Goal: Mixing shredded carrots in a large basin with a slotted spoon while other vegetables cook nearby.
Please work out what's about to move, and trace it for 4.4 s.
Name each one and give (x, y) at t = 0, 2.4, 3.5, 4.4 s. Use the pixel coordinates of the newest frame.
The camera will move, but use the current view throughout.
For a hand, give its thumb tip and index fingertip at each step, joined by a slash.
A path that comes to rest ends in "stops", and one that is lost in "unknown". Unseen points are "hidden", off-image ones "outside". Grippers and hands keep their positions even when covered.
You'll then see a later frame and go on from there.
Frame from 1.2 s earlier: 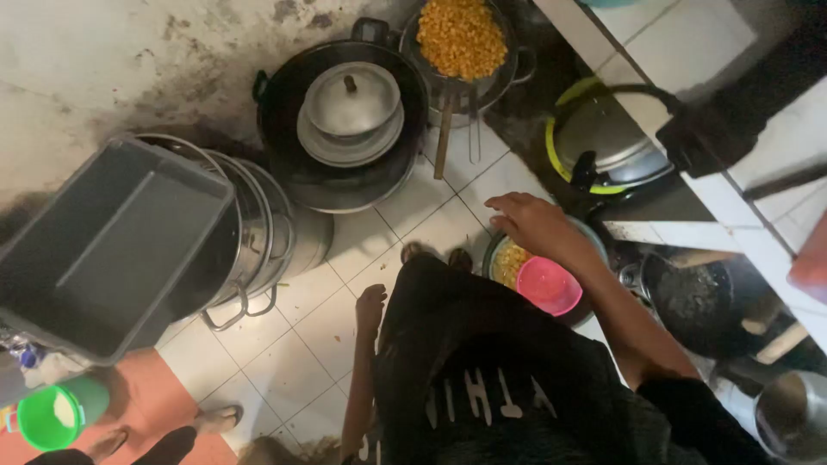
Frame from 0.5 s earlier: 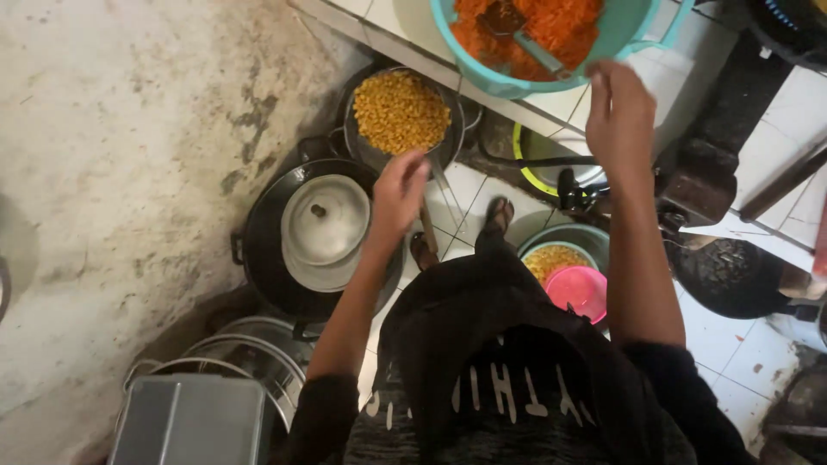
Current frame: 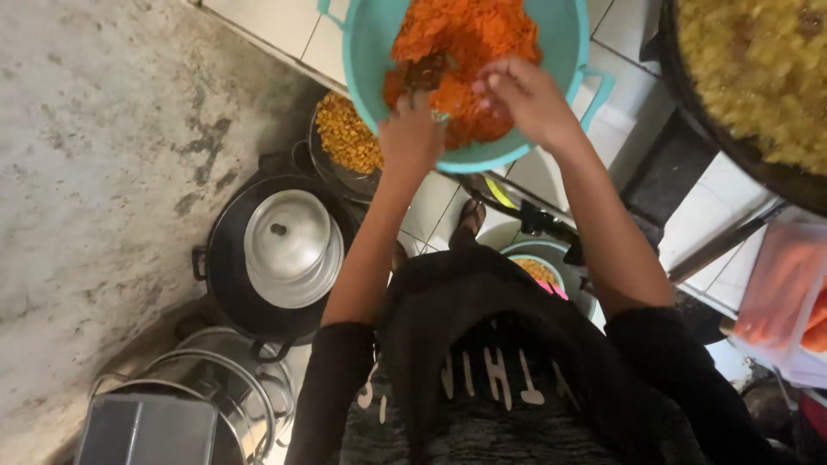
teal plastic basin of shredded carrot: (465, 58) (451, 31) (418, 31) (462, 38)
metal slotted spoon grater: (424, 80) (430, 97) (411, 101) (412, 97)
peeled whole carrot: hidden hidden outside (487, 92)
left hand: (440, 125)/(418, 93) (407, 124)/(366, 99) (412, 139)/(400, 135) (437, 133)/(432, 115)
right hand: (493, 81)/(482, 80) (824, 260)/outside outside (498, 94)/(508, 77)

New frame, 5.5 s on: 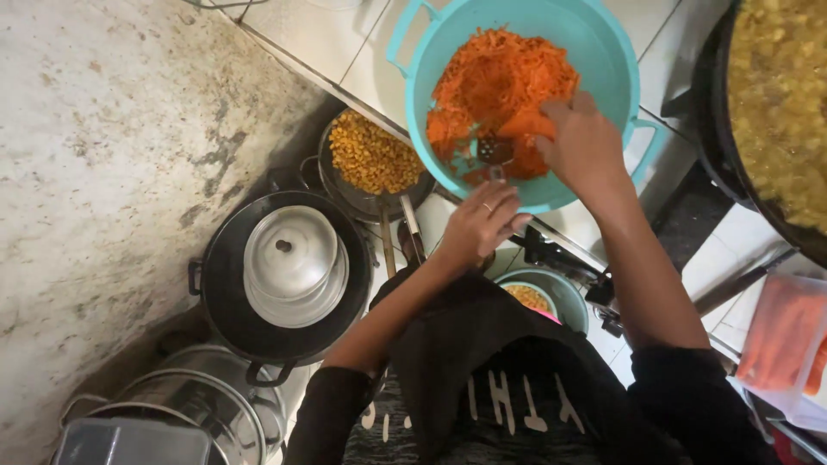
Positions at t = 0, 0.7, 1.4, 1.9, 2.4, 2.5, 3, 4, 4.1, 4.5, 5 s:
metal slotted spoon grater: (495, 160) (484, 147) (477, 146) (480, 140) (479, 141) (479, 148) (481, 144) (489, 162) (496, 155) (498, 156) (496, 166)
peeled whole carrot: (530, 124) (511, 112) (512, 141) (499, 101) (513, 135) (501, 119) (508, 144) hidden hidden hidden hidden
left hand: (528, 217)/(520, 201) (521, 201)/(509, 202) (518, 200)/(506, 205) (518, 196)/(508, 201) (518, 197)/(507, 202) (519, 194)/(507, 198) (523, 203)/(510, 203) stops
right hand: (539, 142)/(545, 112) (523, 133)/(535, 115) (522, 146)/(530, 128) (514, 120)/(521, 104) (521, 136)/(529, 128) (512, 120)/(521, 104) (511, 140)/(522, 130) (492, 138)/(495, 124) (492, 116)/(493, 101) (491, 119)/(491, 110) (494, 130)/(494, 124)

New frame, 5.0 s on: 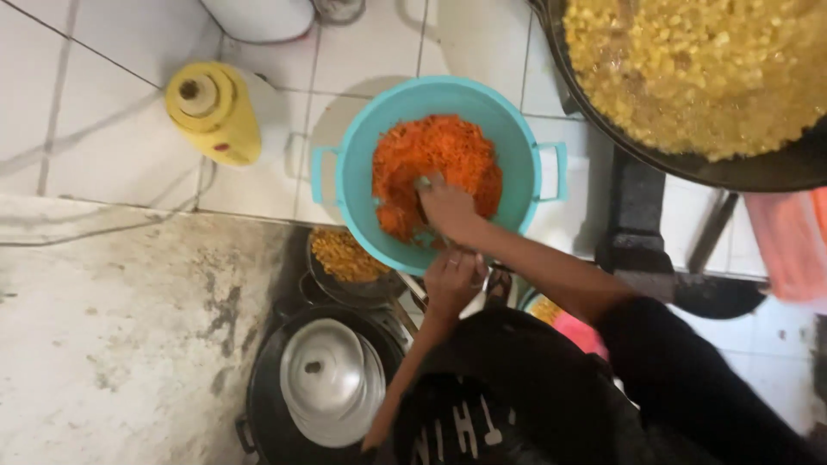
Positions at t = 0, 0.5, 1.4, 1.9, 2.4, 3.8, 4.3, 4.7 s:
metal slotted spoon grater: (439, 232) (431, 220) (422, 217) (421, 223) (423, 218) (434, 218) stops
right hand: (432, 193)/(430, 188) (444, 183)/(445, 176) (425, 173)/(435, 154) (441, 191)/(448, 182) (426, 166)/(432, 160) (436, 192)/(436, 174) (448, 193)/(447, 183) (447, 184)/(445, 177)

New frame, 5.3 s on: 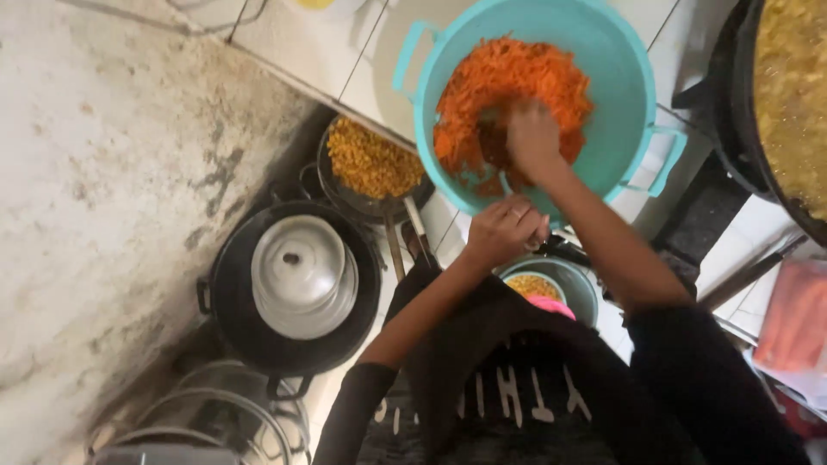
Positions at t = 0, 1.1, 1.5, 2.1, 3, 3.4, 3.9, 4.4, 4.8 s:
metal slotted spoon grater: (498, 158) (496, 165) (493, 160) (492, 165) (493, 163) (501, 167) (511, 158) (517, 167) (506, 159)
peeled whole carrot: hidden (502, 131) (509, 158) (498, 122) (509, 121) (503, 140) hidden hidden hidden
right hand: (524, 121)/(525, 119) (520, 132)/(523, 129) (519, 155)/(513, 146) (507, 132)/(512, 110) (524, 128)/(512, 108) (517, 147)/(521, 134) (511, 135)/(511, 133) (507, 132)/(507, 132) (511, 129)/(505, 117)

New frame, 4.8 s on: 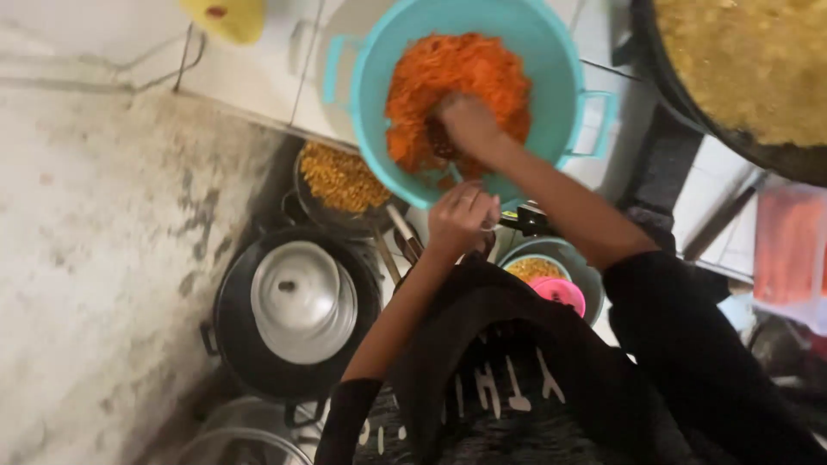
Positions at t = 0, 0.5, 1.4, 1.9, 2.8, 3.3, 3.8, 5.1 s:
peeled whole carrot: hidden (451, 147) (443, 122) (445, 140) (442, 139) (441, 146) hidden (481, 133)
left hand: (493, 197)/(481, 204) (488, 197)/(481, 199) (486, 198)/(478, 204) (481, 199)/(473, 207) (490, 198)/(478, 206) (495, 205)/(484, 211) (495, 203)/(489, 211) (456, 227)/(443, 189)
right hand: (456, 123)/(447, 113) (466, 145)/(457, 136) (461, 122)/(457, 113) (456, 135)/(459, 130) (456, 141)/(452, 134) (452, 159)/(440, 133) (440, 131)/(432, 118) (490, 145)/(483, 120)

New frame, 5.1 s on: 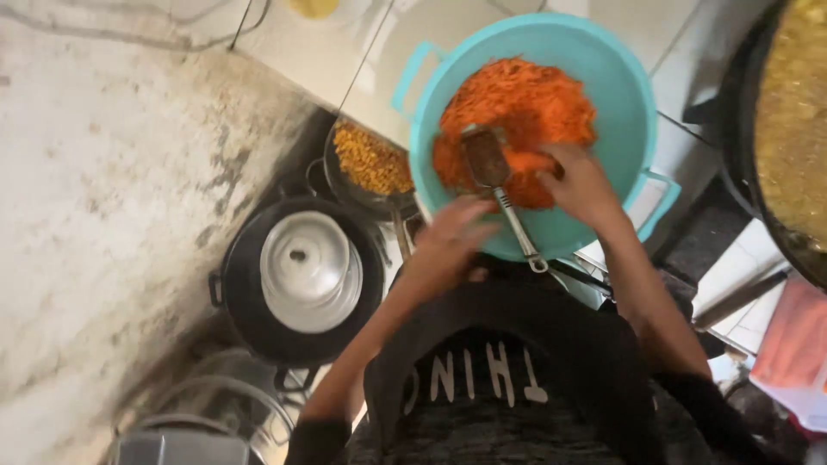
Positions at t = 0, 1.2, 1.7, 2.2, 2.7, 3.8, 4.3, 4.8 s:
teal plastic basin of shredded carrot: (532, 136) (541, 363) outside outside outside (796, 374) outside outside
metal slotted spoon grater: (496, 181) outside outside outside outside (784, 411) (808, 412) (787, 396)
peeled whole carrot: (532, 163) outside outside outside outside (798, 420) (825, 420) (808, 406)
left hand: (487, 256)/(485, 218) (420, 369)/(425, 353) outside/(528, 444) outside outside (695, 401)/(678, 385) (777, 447)/(732, 421) (763, 443)/(741, 427)
right hand: (538, 177)/(538, 150) outside outside outside outside (809, 431)/(803, 405) outside/(822, 412) (820, 417)/(807, 397)

